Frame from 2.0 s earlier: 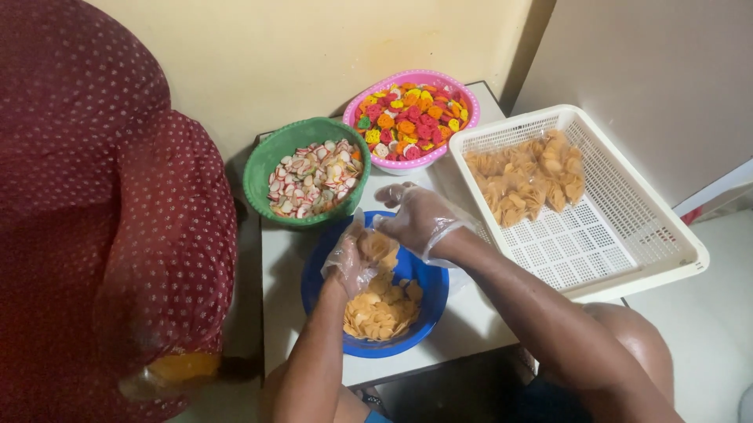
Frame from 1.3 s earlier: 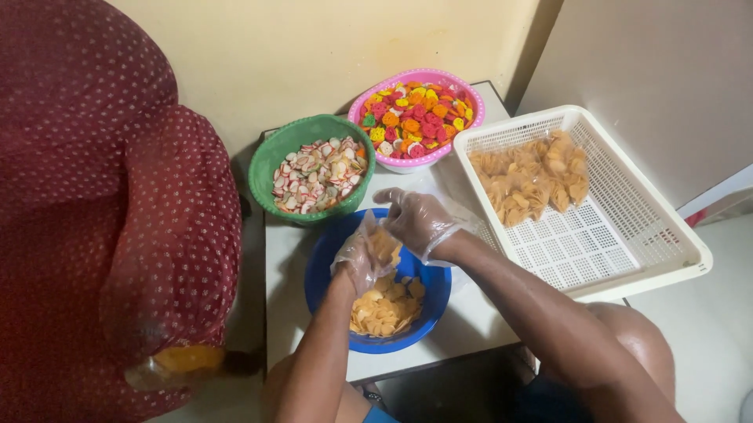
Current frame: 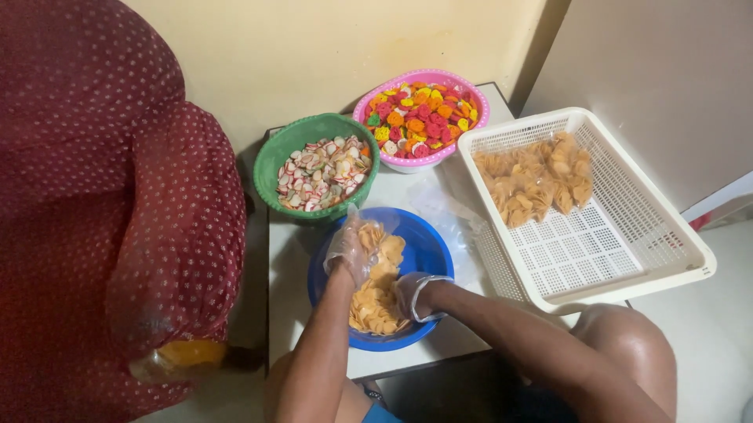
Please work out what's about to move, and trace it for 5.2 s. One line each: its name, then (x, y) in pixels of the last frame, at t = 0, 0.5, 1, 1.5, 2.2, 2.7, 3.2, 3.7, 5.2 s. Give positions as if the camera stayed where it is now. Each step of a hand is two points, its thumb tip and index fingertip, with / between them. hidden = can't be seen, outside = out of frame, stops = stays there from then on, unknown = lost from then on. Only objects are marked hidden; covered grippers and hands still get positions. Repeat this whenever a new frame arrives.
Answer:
small clear plastic bag of tan crackers: (372, 234) (374, 236) (375, 235) (374, 235) (377, 237) (384, 242) (386, 242) (387, 238) (366, 229)
left hand: (353, 210)/(376, 221) (356, 213)/(378, 225) (351, 214)/(377, 224) (351, 214)/(376, 224) (354, 210)/(377, 226) (373, 214)/(383, 233) (373, 217)/(387, 228) (375, 209)/(386, 224) (346, 201)/(366, 211)
right hand: (395, 310)/(410, 307) (397, 313)/(408, 312) (403, 313)/(412, 312) (408, 310)/(416, 310) (403, 204)/(409, 196) (391, 222)/(388, 210) (406, 220)/(401, 212) (399, 215)/(397, 210) (396, 309)/(394, 304)

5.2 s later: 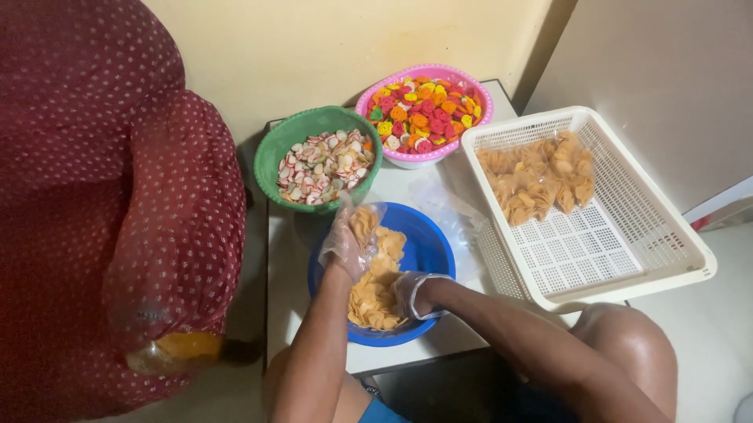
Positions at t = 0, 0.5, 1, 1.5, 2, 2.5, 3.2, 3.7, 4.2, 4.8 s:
small clear plastic bag of tan crackers: (365, 223) (366, 222) (366, 222) (366, 221) (365, 223) (375, 225) (386, 233) (390, 233) (391, 234) (373, 227)
left hand: (345, 194)/(365, 204) (345, 197)/(363, 209) (341, 198)/(365, 207) (341, 195)/(367, 205) (342, 198)/(359, 205) (349, 194)/(374, 206) (373, 221)/(381, 232) (390, 213)/(389, 225) (384, 200)/(386, 224) (357, 199)/(375, 209)
right hand: (394, 304)/(392, 299) (394, 305)/(393, 300) (406, 300)/(408, 293) (406, 302)/(403, 300) (413, 272)/(411, 270) (418, 194)/(415, 187) (402, 200)/(402, 191) (405, 205)/(403, 197) (412, 164)/(407, 187) (399, 298)/(401, 283)

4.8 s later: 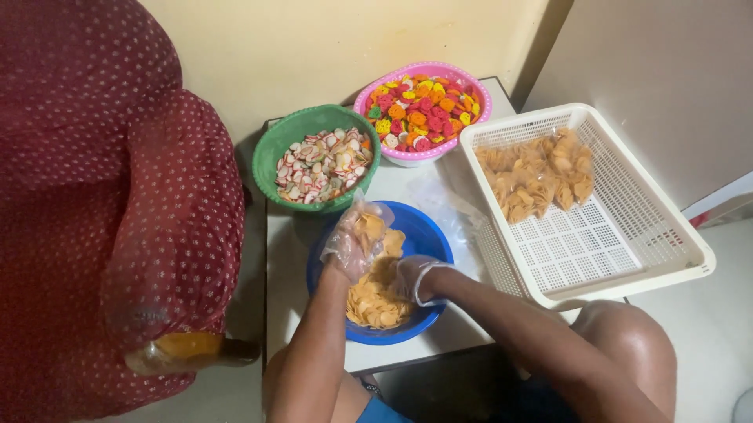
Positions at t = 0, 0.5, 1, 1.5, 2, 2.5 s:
handful of tan crackers: hidden hidden hidden hidden (388, 237) (397, 198)
right hand: (397, 297)/(398, 282) (389, 303)/(386, 296) (388, 308)/(393, 304) (385, 311)/(388, 306) (394, 273)/(395, 270) (403, 196)/(404, 196)

